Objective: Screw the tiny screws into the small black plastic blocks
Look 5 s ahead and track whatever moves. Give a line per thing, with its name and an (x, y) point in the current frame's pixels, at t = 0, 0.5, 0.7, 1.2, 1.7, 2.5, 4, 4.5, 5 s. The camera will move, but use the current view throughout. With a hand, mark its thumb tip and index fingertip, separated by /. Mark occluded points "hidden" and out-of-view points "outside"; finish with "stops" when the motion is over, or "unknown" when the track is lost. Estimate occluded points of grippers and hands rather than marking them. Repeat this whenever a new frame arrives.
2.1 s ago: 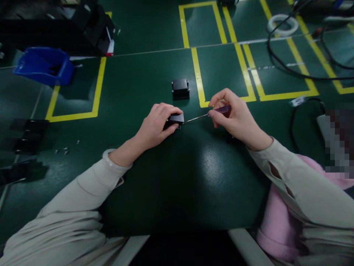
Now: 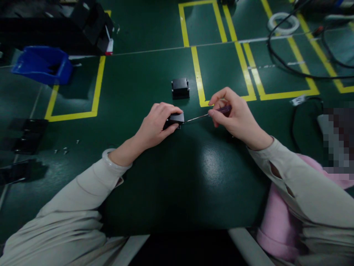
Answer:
right hand: (204, 113)/(211, 107) (205, 111)/(211, 107) (206, 112)/(211, 106) (205, 111)/(211, 107) (204, 114)/(211, 107) (205, 112)/(211, 108) (209, 108)/(220, 109) (212, 105)/(220, 105) (213, 102)/(218, 104)

